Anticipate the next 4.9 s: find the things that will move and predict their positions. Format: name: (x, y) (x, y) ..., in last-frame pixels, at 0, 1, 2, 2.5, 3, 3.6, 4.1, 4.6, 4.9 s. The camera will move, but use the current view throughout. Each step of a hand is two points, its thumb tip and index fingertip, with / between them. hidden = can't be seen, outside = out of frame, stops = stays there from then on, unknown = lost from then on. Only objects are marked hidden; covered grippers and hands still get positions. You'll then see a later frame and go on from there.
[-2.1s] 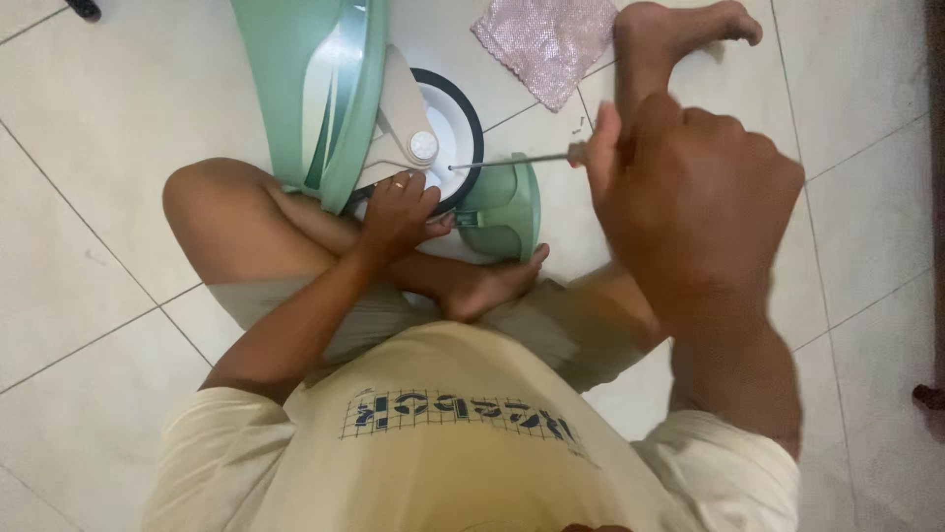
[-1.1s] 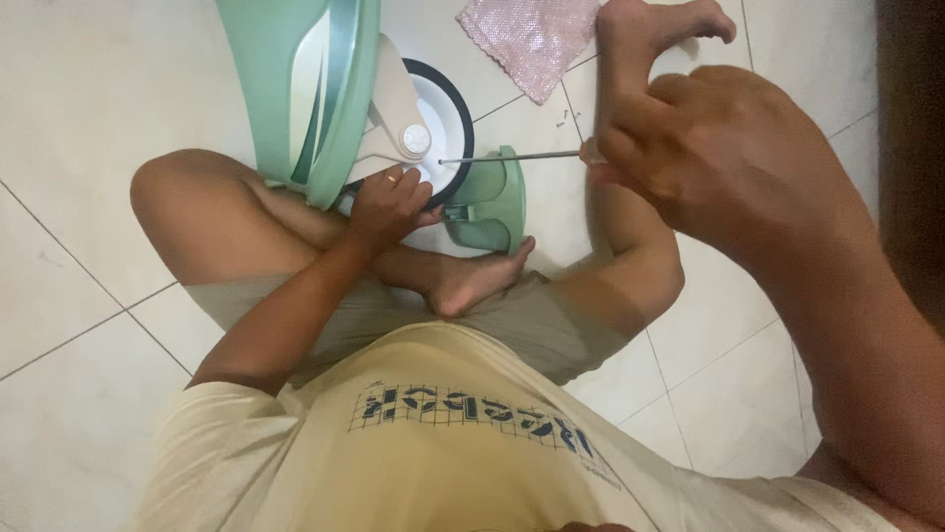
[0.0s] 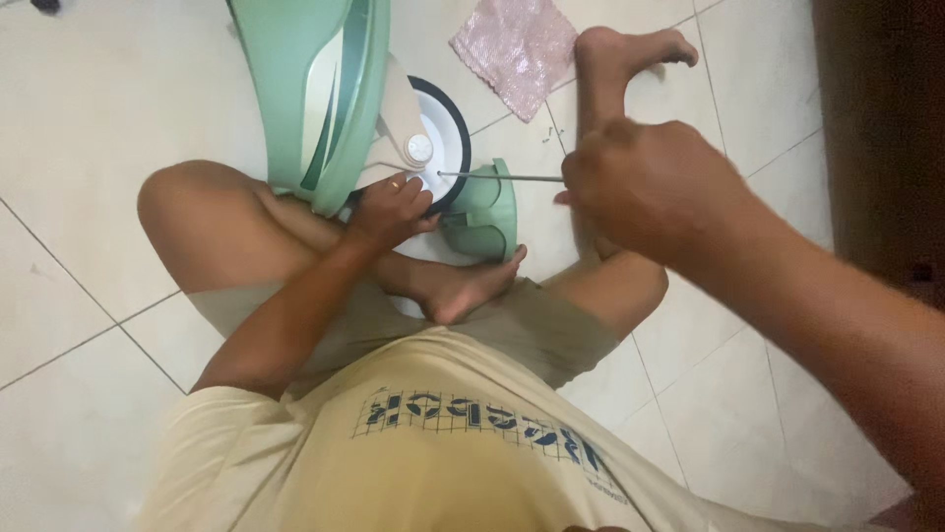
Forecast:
long screwdriver with orange handle: (543, 179) (559, 164) (532, 177) (564, 169) (571, 169) (562, 181) (556, 187) (571, 163) (563, 158)
right hand: (573, 204)/(617, 192) (598, 177)/(644, 144) (609, 164)/(620, 179) (601, 163)/(669, 183) (647, 190)/(646, 182) (591, 191)/(625, 207) (599, 207)/(599, 184) (613, 186)/(649, 167) (581, 175)/(610, 154)

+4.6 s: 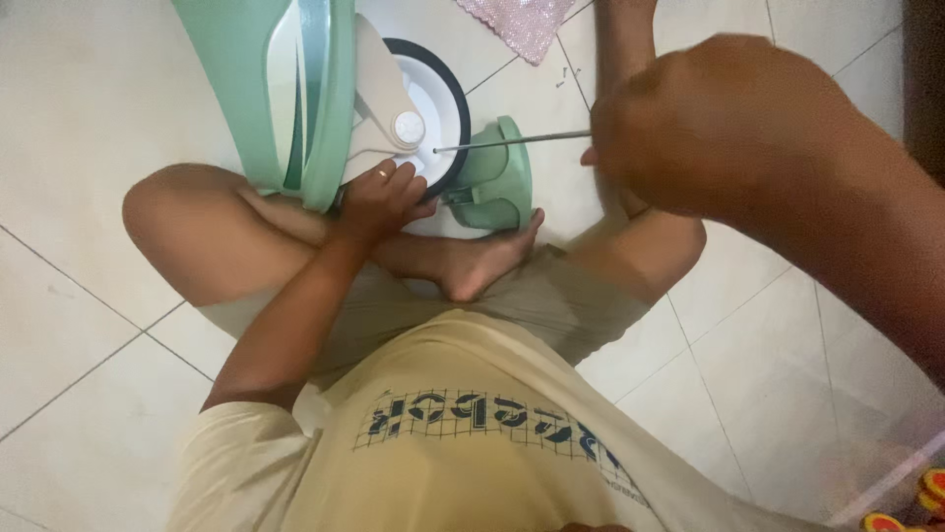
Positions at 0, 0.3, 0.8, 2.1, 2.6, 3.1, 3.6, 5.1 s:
long screwdriver with orange handle: (567, 134) (553, 134) (541, 159) (556, 158) (553, 166) (516, 161) (536, 142) (546, 137)
right hand: (618, 158)/(659, 133) (576, 152)/(609, 124) (632, 150)/(640, 153) (582, 188)/(643, 187) (555, 186)/(626, 173) (577, 167)/(593, 173) (600, 147)/(610, 153) (575, 142)/(616, 134)

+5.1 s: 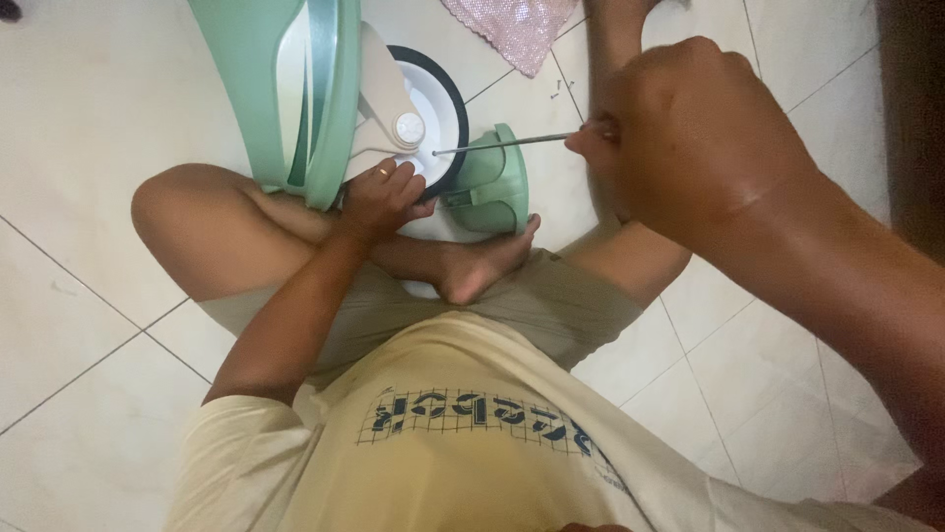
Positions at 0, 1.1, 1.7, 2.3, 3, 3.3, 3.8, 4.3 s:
right hand: (580, 142)/(620, 134) (587, 141)/(625, 134) (561, 165)/(574, 129) (560, 135)/(580, 93) (568, 136)/(564, 80) (593, 133)/(606, 85) (566, 158)/(573, 74) (558, 126)/(604, 60)

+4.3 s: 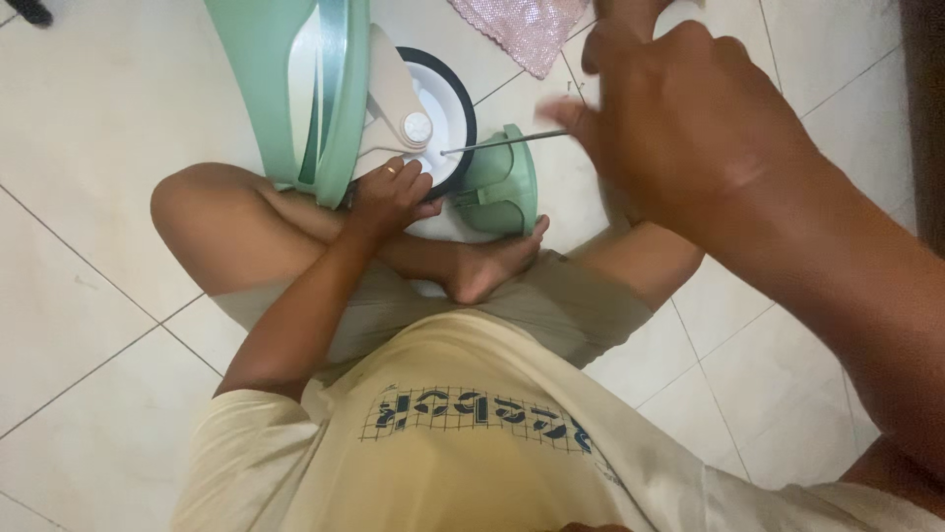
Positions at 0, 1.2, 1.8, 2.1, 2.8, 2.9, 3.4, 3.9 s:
long screwdriver with orange handle: (552, 134) (561, 139) (612, 156) (596, 178) (598, 177) (597, 177) (580, 153) (567, 147)
left hand: (435, 203)/(418, 188) (434, 204)/(416, 188) (441, 200)/(423, 181) (450, 193)/(444, 154) stops
right hand: (560, 119)/(605, 52) (591, 130)/(631, 129) (663, 171)/(675, 158) (647, 185)/(658, 178) (650, 178)/(662, 172) (645, 177)/(662, 177) (633, 145)/(653, 119) (601, 126)/(625, 102)

